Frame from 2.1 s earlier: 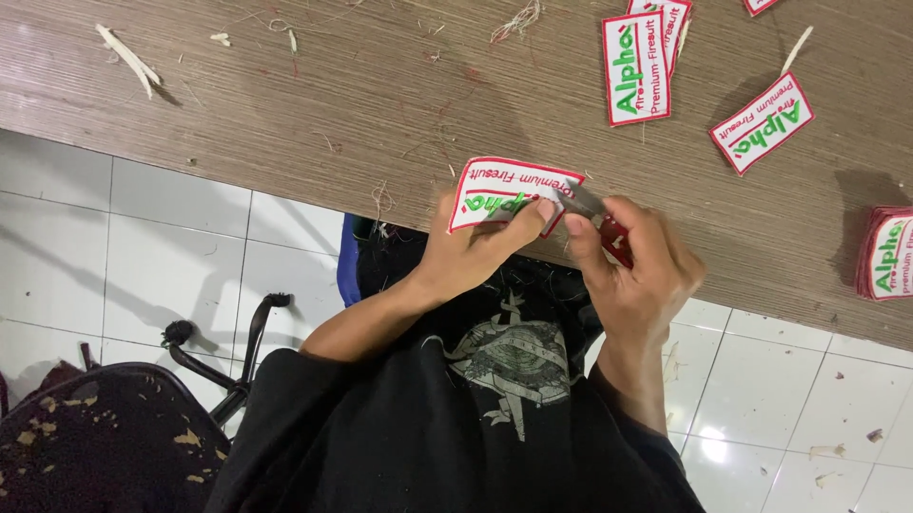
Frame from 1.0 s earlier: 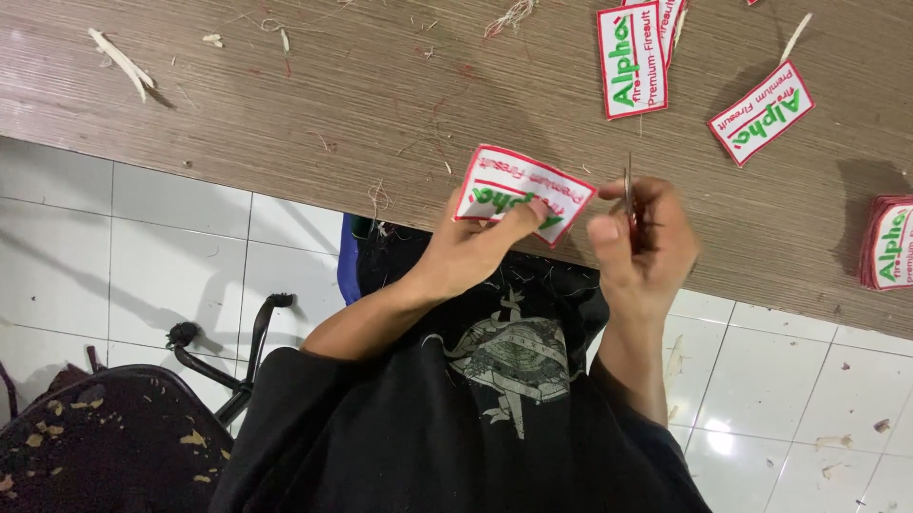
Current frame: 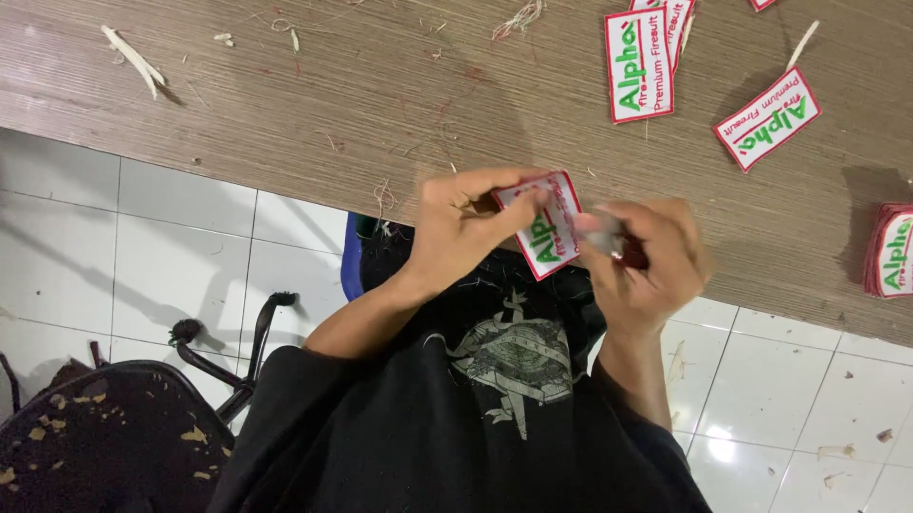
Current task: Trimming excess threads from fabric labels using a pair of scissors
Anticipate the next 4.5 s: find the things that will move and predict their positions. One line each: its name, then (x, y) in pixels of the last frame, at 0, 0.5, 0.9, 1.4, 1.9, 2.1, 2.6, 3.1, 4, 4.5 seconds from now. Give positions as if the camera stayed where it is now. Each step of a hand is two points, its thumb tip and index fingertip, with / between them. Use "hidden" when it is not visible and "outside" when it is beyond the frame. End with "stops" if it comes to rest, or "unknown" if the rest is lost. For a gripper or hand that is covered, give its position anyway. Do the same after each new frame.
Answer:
red-handled thread snips: (616, 245) (655, 241) (618, 233) (642, 241) (629, 240) (636, 225) (603, 228) (606, 229) (599, 227) (625, 242)
Alpha fabric label: (544, 222) (549, 244) (543, 245) (544, 254) (557, 243) (558, 234) (561, 213) (562, 219) (566, 217) (580, 224)
left hand: (544, 201)/(546, 177) (543, 206)/(557, 182) (548, 204)/(555, 151) (549, 216)/(556, 160) (511, 160)/(522, 123) (544, 207)/(555, 188) (546, 192)/(552, 176) (548, 193)/(552, 178) (560, 199)/(563, 182) (584, 244)/(573, 175)
right hand: (572, 213)/(610, 207) (606, 220)/(606, 222) (586, 218)/(619, 211) (612, 233)/(637, 223) (594, 226)/(597, 234) (604, 218)/(623, 208) (577, 214)/(604, 217) (584, 218)/(600, 225) (588, 218)/(588, 234) (599, 219)/(602, 234)

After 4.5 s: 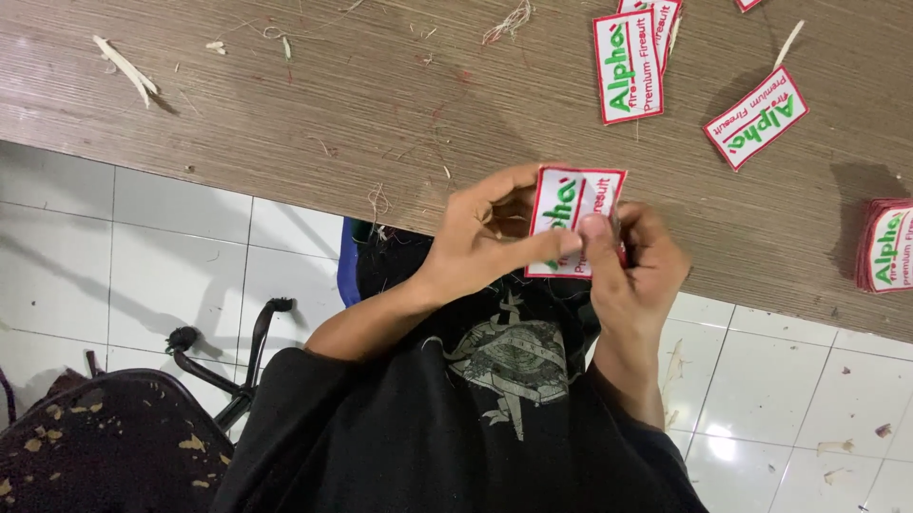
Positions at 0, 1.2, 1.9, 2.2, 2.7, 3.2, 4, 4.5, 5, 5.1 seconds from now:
red-handled thread snips: (621, 239) (607, 227) (626, 233) (619, 224) (608, 235) (618, 227) (616, 237) stops
Alpha fabric label: (575, 222) (572, 206) (580, 199) (562, 186) (561, 193) (566, 192) (583, 170) (580, 167) (587, 173) (587, 172)
left hand: (579, 242)/(567, 173) (544, 205)/(553, 178) (559, 220)/(561, 186) (552, 209)/(544, 155) (550, 215)/(544, 152) (552, 214)/(546, 169) (544, 210)/(545, 153) (547, 211)/(549, 170) stops
right hand: (594, 217)/(597, 231) (588, 221)/(626, 201) (590, 219)/(592, 220) (586, 222)/(632, 216) (581, 223)/(619, 224) (586, 220)/(638, 223) (587, 227)/(638, 235) (587, 223)/(621, 237) stops

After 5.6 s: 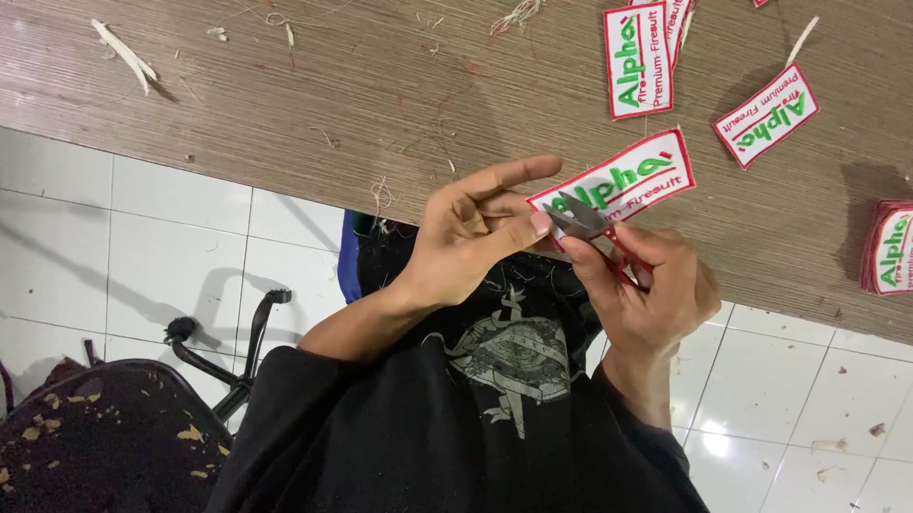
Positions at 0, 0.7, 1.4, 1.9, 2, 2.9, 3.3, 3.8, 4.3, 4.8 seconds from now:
red-handled thread snips: (606, 239) (663, 233) (637, 233) (617, 232) (612, 232) (609, 228) (610, 233) (650, 241) (669, 222) (695, 222)
Alpha fabric label: (613, 184) (613, 198) (565, 174) (554, 178) (558, 180) (549, 179) (550, 179) (558, 185) (581, 186) (576, 189)
left hand: (551, 218)/(552, 161) (552, 221)/(555, 174) (546, 214)/(548, 175) (548, 213)/(537, 176) (554, 220)/(547, 179) (554, 210)/(539, 178) (554, 213)/(536, 171) (556, 222)/(544, 183) (552, 260)/(555, 219) (547, 264)/(550, 216)
right hand: (571, 232)/(625, 229) (636, 219)/(640, 214) (606, 224)/(644, 209) (592, 213)/(627, 205) (580, 217)/(622, 205) (574, 216)/(613, 205) (576, 224)/(617, 209) (614, 228)/(634, 205) (620, 191)/(614, 201) (661, 190)/(650, 204)

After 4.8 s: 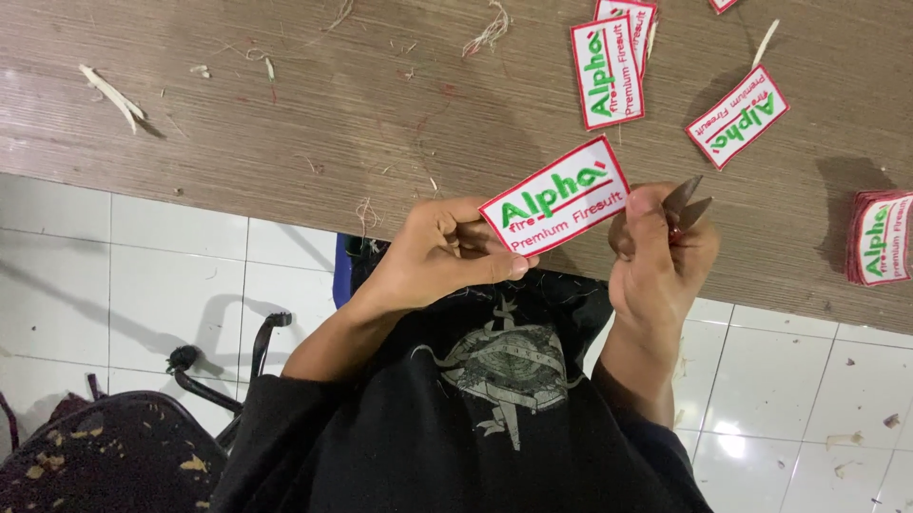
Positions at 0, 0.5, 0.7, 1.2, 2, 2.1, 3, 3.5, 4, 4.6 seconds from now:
red-handled thread snips: (673, 222) (667, 224) (662, 225) (647, 237) (592, 243) (624, 239) outside outside (739, 159) (723, 170)
Alpha fabric label: (556, 197) (558, 185) (560, 186) (547, 198) (545, 212) (547, 211) (862, 199) (891, 224) stops
Alpha fabric label: (738, 117) (738, 117) (738, 117) (738, 117) (738, 117) (738, 117) (738, 117) (738, 117) (738, 111) (678, 156)
thin white scrap strip: (765, 43) (765, 43) (765, 43) (765, 43) (765, 43) (765, 43) (765, 43) (757, 39) (751, 36) (660, 90)
left hand: (529, 272)/(531, 225) (517, 235)/(518, 190) (515, 233)/(513, 176) (509, 225)/(502, 162) (534, 230)/(530, 180) (533, 224)/(534, 182) (511, 229)/(525, 199) (510, 221)/(517, 187) (520, 240)/(532, 212) (572, 299)/(594, 252)
right hand: (639, 193)/(629, 207) (629, 201)/(619, 210) (627, 203)/(616, 215) (605, 216)/(602, 229) (560, 234)/(597, 224) (586, 231)/(623, 213) (874, 218)/outside outside (714, 145)/(728, 151) (667, 178)/(693, 176)

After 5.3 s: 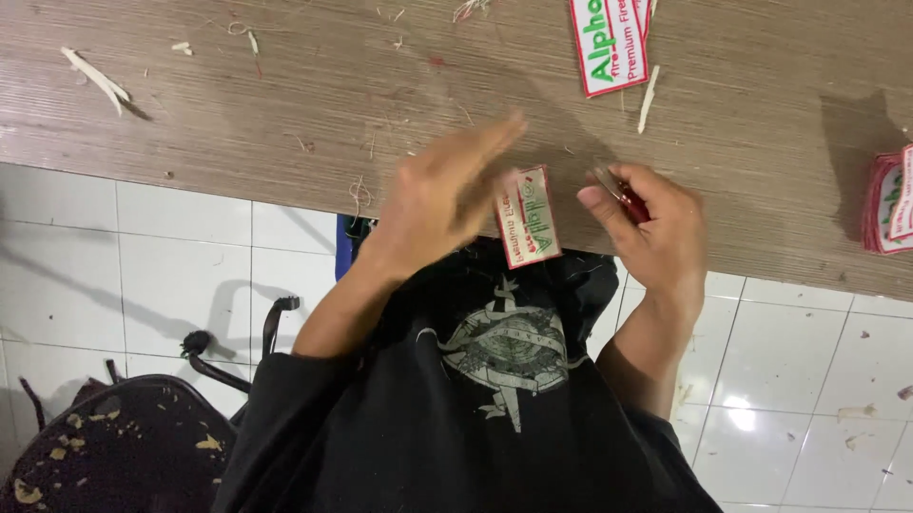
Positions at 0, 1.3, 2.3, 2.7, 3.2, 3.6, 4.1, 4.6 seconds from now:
red-handled thread snips: (626, 198) (627, 229) (590, 236) (595, 250) (624, 221) (617, 228) (638, 225) (637, 218)
Alpha fabric label: (526, 217) (534, 230) (526, 209) (526, 193) (543, 193) (541, 193) (554, 199) (538, 187)
left hand: (519, 176)/(525, 121) (525, 227)/(506, 240) (528, 196)/(542, 213) (522, 193)/(533, 209) (475, 160)/(546, 190) (542, 210)/(547, 188) (519, 170)/(526, 145) (545, 175)/(539, 146)
right hand: (580, 191)/(603, 175) (566, 264)/(578, 179) (539, 199)/(551, 188) (547, 204)/(555, 198) (570, 228)/(599, 186) (556, 210)/(580, 208) (578, 206)/(590, 213) (575, 192)/(590, 194)

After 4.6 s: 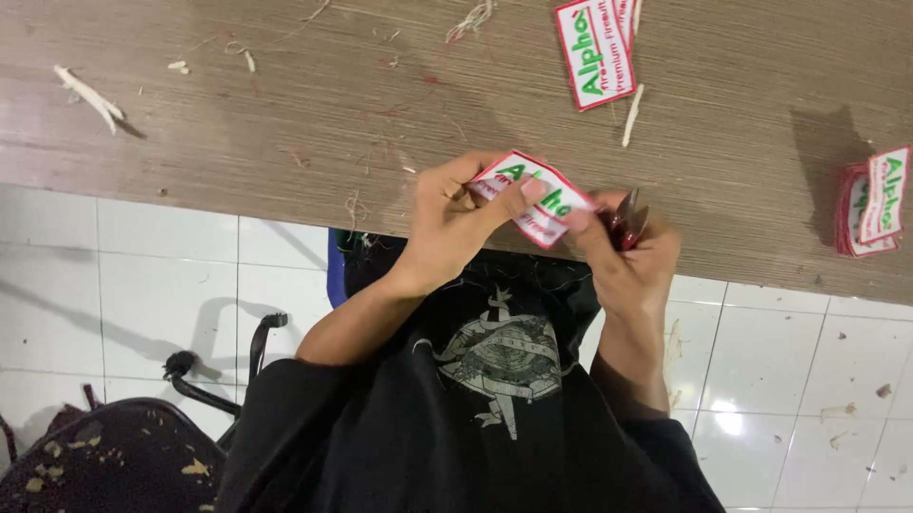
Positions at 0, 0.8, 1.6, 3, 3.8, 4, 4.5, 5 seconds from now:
red-handled thread snips: (625, 227) (712, 52) (643, 123) (573, 205) (663, 184) (658, 181) (654, 162) (581, 214)
Alpha fabric label: (531, 198) (736, 28) (726, 50) stops
Alpha fabric label: (595, 53) (595, 53) (591, 108) (522, 207) (588, 191) (584, 191) (578, 163) (554, 143)
left hand: (538, 187)/(531, 159) (451, 177)/(460, 190) (493, 184)/(505, 174) (502, 181)/(518, 174) (466, 174)/(436, 88) (537, 231)/(539, 210) (528, 217)/(539, 199) (517, 199)/(525, 173)
right hand: (565, 203)/(579, 204) (658, 42)/(680, 50) (606, 110)/(616, 130) (537, 193)/(575, 182) (623, 163)/(631, 205) (620, 168)/(613, 192) (640, 170)/(633, 157) (552, 205)/(592, 197)

